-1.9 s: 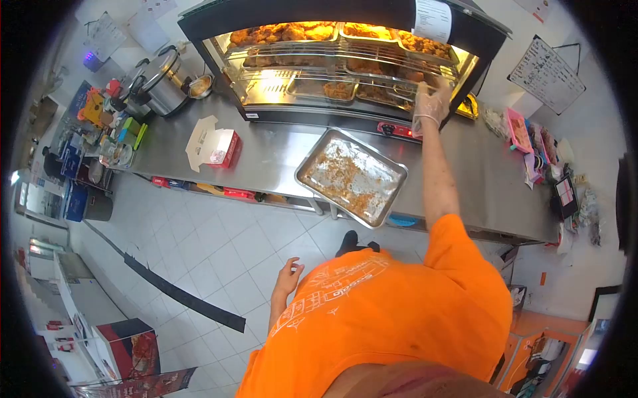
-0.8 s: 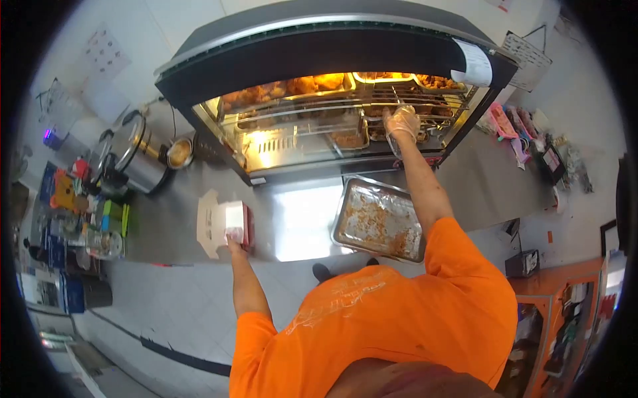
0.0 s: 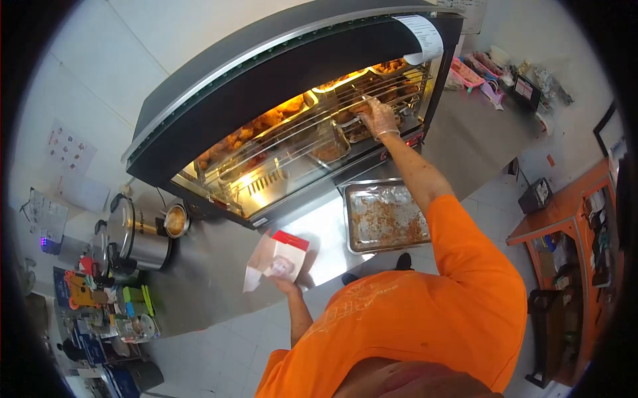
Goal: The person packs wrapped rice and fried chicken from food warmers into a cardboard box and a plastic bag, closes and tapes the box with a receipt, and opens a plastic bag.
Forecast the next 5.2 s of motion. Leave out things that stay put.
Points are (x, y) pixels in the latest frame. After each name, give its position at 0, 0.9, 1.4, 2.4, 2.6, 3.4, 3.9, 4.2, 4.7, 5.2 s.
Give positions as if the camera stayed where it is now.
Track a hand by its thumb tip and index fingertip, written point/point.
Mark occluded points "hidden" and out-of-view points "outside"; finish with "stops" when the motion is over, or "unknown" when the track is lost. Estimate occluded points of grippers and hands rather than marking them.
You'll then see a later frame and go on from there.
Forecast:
red and white cardboard box: (279, 259) (343, 197) (317, 221) (334, 217) (342, 222) (427, 188) (443, 159) (456, 136) (458, 141) (458, 141)
metal tray with crumbs: (387, 215) (387, 215) (387, 215) (387, 215) (387, 215) (387, 215) (387, 215) (387, 215) (403, 211) (401, 218)
metal tongs: (363, 100) (380, 171) (362, 100) (356, 150) (335, 189) hidden hidden hidden hidden hidden
fried chicken piece: (357, 107) (371, 179) (320, 220) (347, 215) (353, 215) (433, 195) (448, 161) (459, 138) stops
fried chicken piece: hidden hidden hidden (360, 142) (351, 182) (443, 195) (456, 164) (466, 139) stops
sliding glass warmer door: (279, 154) (279, 154) (279, 154) (279, 154) (279, 154) (279, 154) (279, 154) (279, 154) (272, 150) (363, 102)
left hand: (268, 276)/(273, 265) (330, 219)/(334, 214) (305, 248)/(310, 238) (310, 236)/(314, 229) (320, 238)/(321, 231) (408, 187)/(407, 185) (436, 161)/(432, 160) (457, 140)/(455, 141) (355, 129)/(331, 136) (438, 111)/(412, 102)
right hand: (362, 114)/(368, 99) (381, 169)/(372, 165) (348, 112)/(359, 100) (349, 159)/(347, 152) (341, 197)/(342, 181) (446, 182)/(436, 182) (484, 165)/(480, 156) (490, 204)/(489, 202) (436, 216)/(437, 218) (437, 229)/(437, 231)

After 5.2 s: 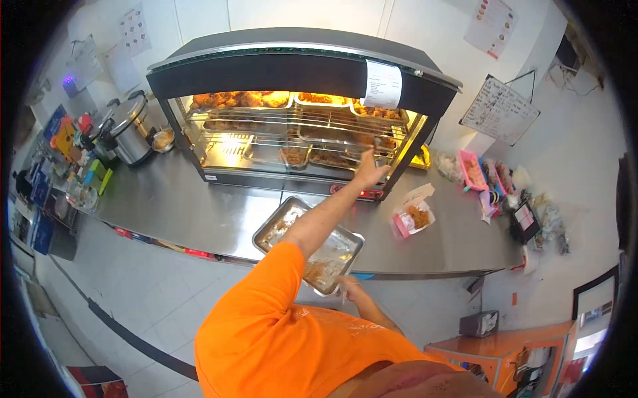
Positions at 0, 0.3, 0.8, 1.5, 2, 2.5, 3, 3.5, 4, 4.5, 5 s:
metal tray with crumbs: (311, 246) (301, 251) (190, 252) (81, 243) (51, 237) (44, 205) (32, 184) (28, 185) (37, 191) (37, 185) hidden
left hand: (388, 168)/(371, 150) (353, 221)/(354, 205) (136, 295)/(135, 291) (88, 326)/(92, 326) (70, 300)/(75, 301) (59, 258)/(62, 261) (51, 264)/(53, 266) (48, 239)/(50, 241) (47, 233)/(48, 235) (44, 231)/(46, 233) (54, 217)/(56, 218)
right hand: (335, 276)/(335, 279) (328, 284)/(327, 283) (212, 290)/(216, 283) (89, 241)/(92, 244) (56, 236)/(58, 237) (46, 205)/(48, 207) (34, 186)/(35, 186) (29, 185)/(29, 186) (36, 194)/(36, 195) (33, 192)/(35, 191) (28, 234)/(28, 237)

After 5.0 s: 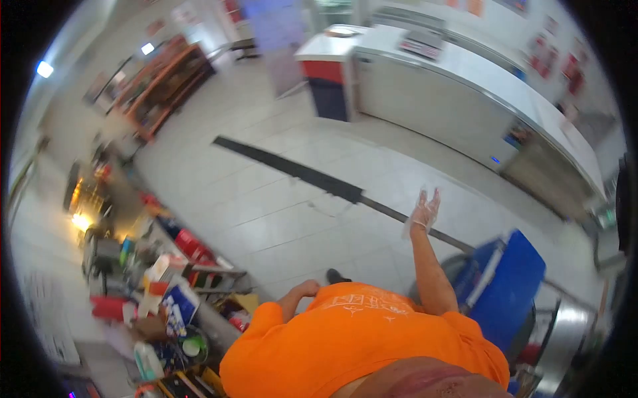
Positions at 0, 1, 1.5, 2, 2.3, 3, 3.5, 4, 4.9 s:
fried chicken piece: hidden hidden hidden hidden hidden (96, 155) (100, 169) (97, 170) (100, 177)
fried chicken piece: hidden hidden hidden hidden hidden (96, 153) (100, 168) (97, 168) (101, 176)
left hand: (321, 294)/(316, 293) (164, 167)/(168, 163) (136, 235)/(143, 240) (96, 171)/(90, 171) (108, 167)/(106, 173) (116, 139)/(118, 140) (102, 175)/(105, 176) (98, 170)/(98, 173) (102, 165)/(101, 168)
right hand: (425, 194)/(441, 193) (158, 156)/(159, 153) (143, 189)/(142, 194) (136, 154)/(138, 154) (118, 158)/(119, 159) (149, 138)/(152, 139) (123, 134)/(124, 134) (105, 154)/(106, 154) (95, 169)/(95, 170)

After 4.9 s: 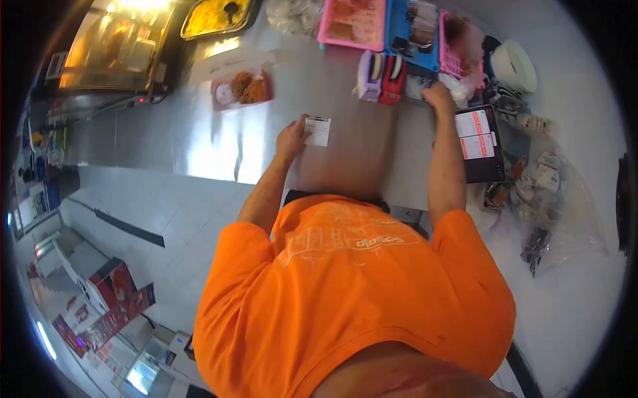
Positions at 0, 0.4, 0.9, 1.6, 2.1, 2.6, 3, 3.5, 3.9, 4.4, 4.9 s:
red and white cardboard box: (238, 84) (238, 84) (238, 84) (244, 89) (259, 132) (256, 136) (260, 131) (257, 131) (246, 134) (234, 145) (252, 138)
pen: hidden (332, 141) (320, 148) (316, 131) stops
sauce packet: hidden hidden hidden hidden hidden hidden (456, 27) (386, 42) (252, 138) hidden hidden
left hand: (312, 132)/(309, 118) (296, 146)/(296, 129) (291, 147)/(292, 129) (231, 77)/(232, 78) (254, 128)/(225, 125) (232, 135)/(222, 137) (249, 143)/(230, 127) (227, 130)/(220, 132) (216, 139)/(214, 139) (205, 152)/(210, 148) (246, 155)/(232, 145)
right hand: (422, 92)/(428, 91) (318, 136)/(315, 137) (306, 143)/(306, 142) (324, 144)/(320, 125) (268, 127)/(278, 113) (270, 109)/(278, 111) (444, 39)/(447, 41) (395, 49)/(402, 45) (259, 136)/(251, 132) (232, 132)/(228, 123) (264, 143)/(269, 121)

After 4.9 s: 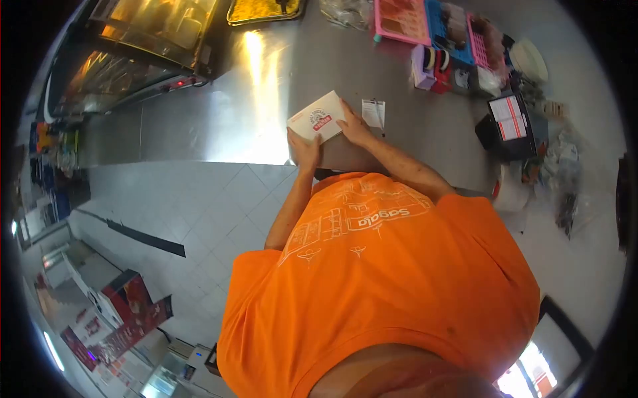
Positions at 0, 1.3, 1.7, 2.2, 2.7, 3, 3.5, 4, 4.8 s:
red and white cardboard box: (318, 119) (330, 139) (332, 140) (334, 141) (340, 138) (350, 136) (363, 135) (360, 130) (352, 129)
left hand: (315, 133)/(298, 124) (302, 145)/(307, 143) (305, 147)/(307, 142) (312, 152)/(298, 131) (333, 165)/(347, 143) (349, 161)/(354, 141) (366, 158)/(367, 140) (370, 149)/(371, 132) (361, 151)/(357, 129)
right hand: (337, 121)/(342, 99) (356, 120)/(356, 118) (358, 124)/(359, 122) (359, 138)/(356, 120) (366, 150)/(357, 142) (394, 130)/(396, 115) (444, 73)/(443, 78) (430, 101)/(428, 102) (359, 143)/(362, 151)

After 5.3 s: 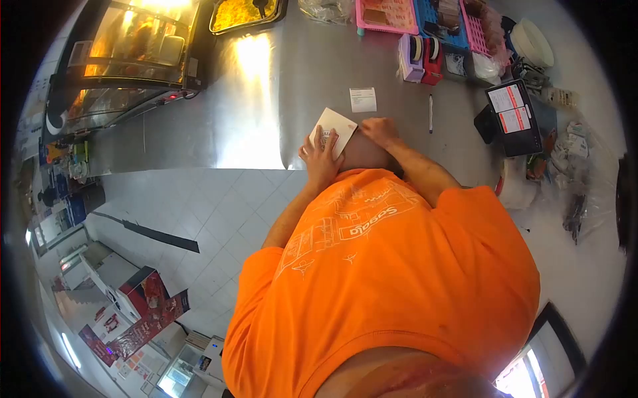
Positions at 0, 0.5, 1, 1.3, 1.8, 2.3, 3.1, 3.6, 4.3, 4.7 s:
red and white cardboard box: (332, 134) (348, 129) (350, 124) (349, 126) (350, 125) (349, 124) (376, 116) stops
paper receipt: (363, 99) (340, 98) (350, 129) (351, 127) (348, 126) (349, 128) (377, 116) stops
clear plastic bag: hidden hidden hidden hidden hidden hidden (522, 196) (522, 198) (519, 254) (525, 248)
left hand: (343, 154)/(336, 132) (340, 133)/(327, 119) (360, 147)/(354, 131) (358, 145)/(352, 129) (352, 144)/(349, 130) (350, 146)/(338, 120) (399, 164)/(391, 139) (468, 166)/(481, 145) (513, 171)/(517, 151) (505, 225)/(502, 221)
right hand: (361, 127)/(368, 123) (354, 104)/(359, 91) (424, 72)/(435, 68) (438, 69)/(435, 71) (375, 101)/(377, 102) (359, 127)/(371, 118) (516, 205)/(519, 206) (530, 202)/(528, 202) (536, 272)/(535, 271) (543, 271)/(551, 265)

